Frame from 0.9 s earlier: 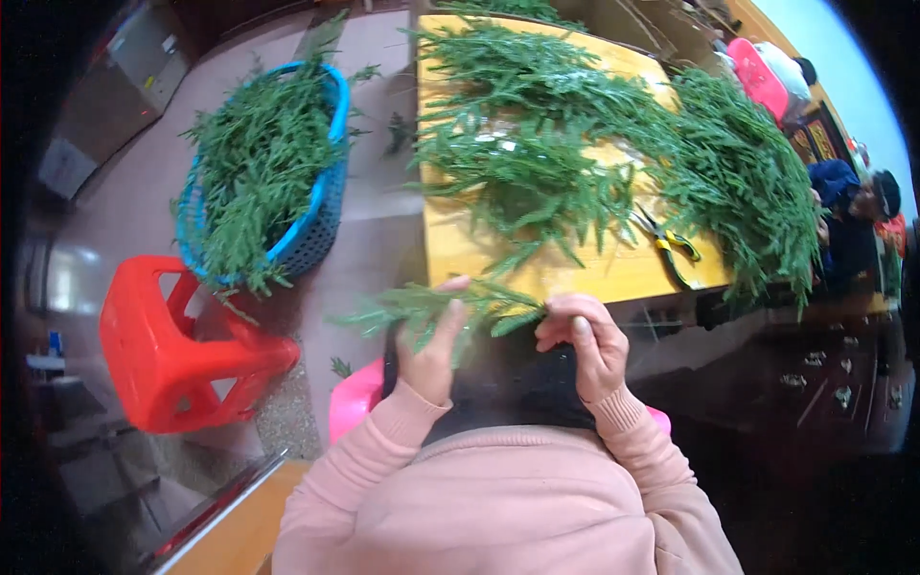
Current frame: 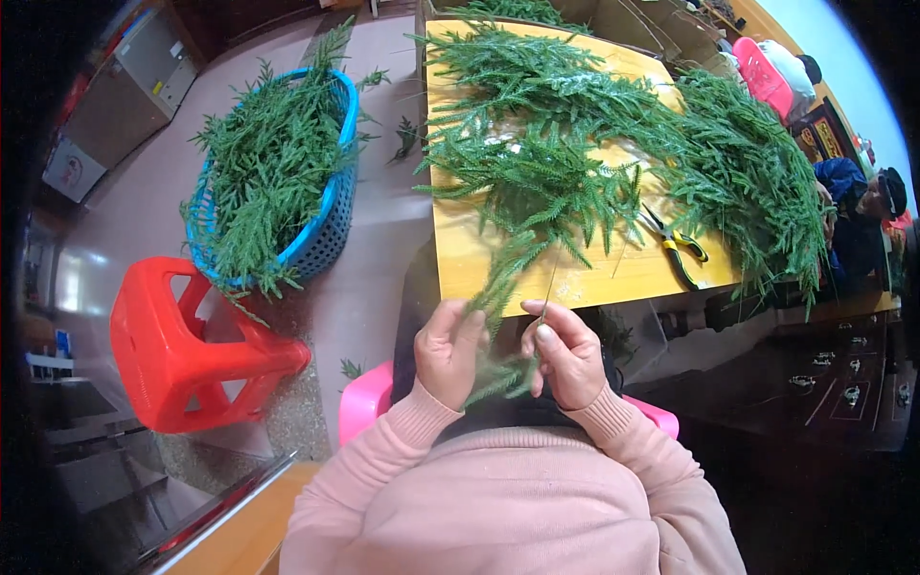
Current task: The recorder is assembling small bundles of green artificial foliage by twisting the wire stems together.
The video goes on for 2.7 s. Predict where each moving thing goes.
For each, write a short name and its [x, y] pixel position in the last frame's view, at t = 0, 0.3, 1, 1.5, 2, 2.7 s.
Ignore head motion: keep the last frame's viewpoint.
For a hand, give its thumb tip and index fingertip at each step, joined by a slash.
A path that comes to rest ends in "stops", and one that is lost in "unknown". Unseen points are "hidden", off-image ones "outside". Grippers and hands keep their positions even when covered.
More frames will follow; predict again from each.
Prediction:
green artificial foliage sprig with wire stem: [496, 328] [495, 335] [514, 336] [507, 338] [495, 355] [494, 360]
left hand: [481, 313]/[481, 318] [467, 305]/[469, 306] [501, 333]/[501, 349] [503, 333]/[505, 355] [500, 333]/[502, 358] [497, 322]/[498, 358]
right hand: [540, 331]/[526, 313] [547, 318]/[534, 307] [521, 336]/[518, 314] [529, 356]/[521, 335] [514, 359]/[516, 353] [533, 356]/[524, 342]

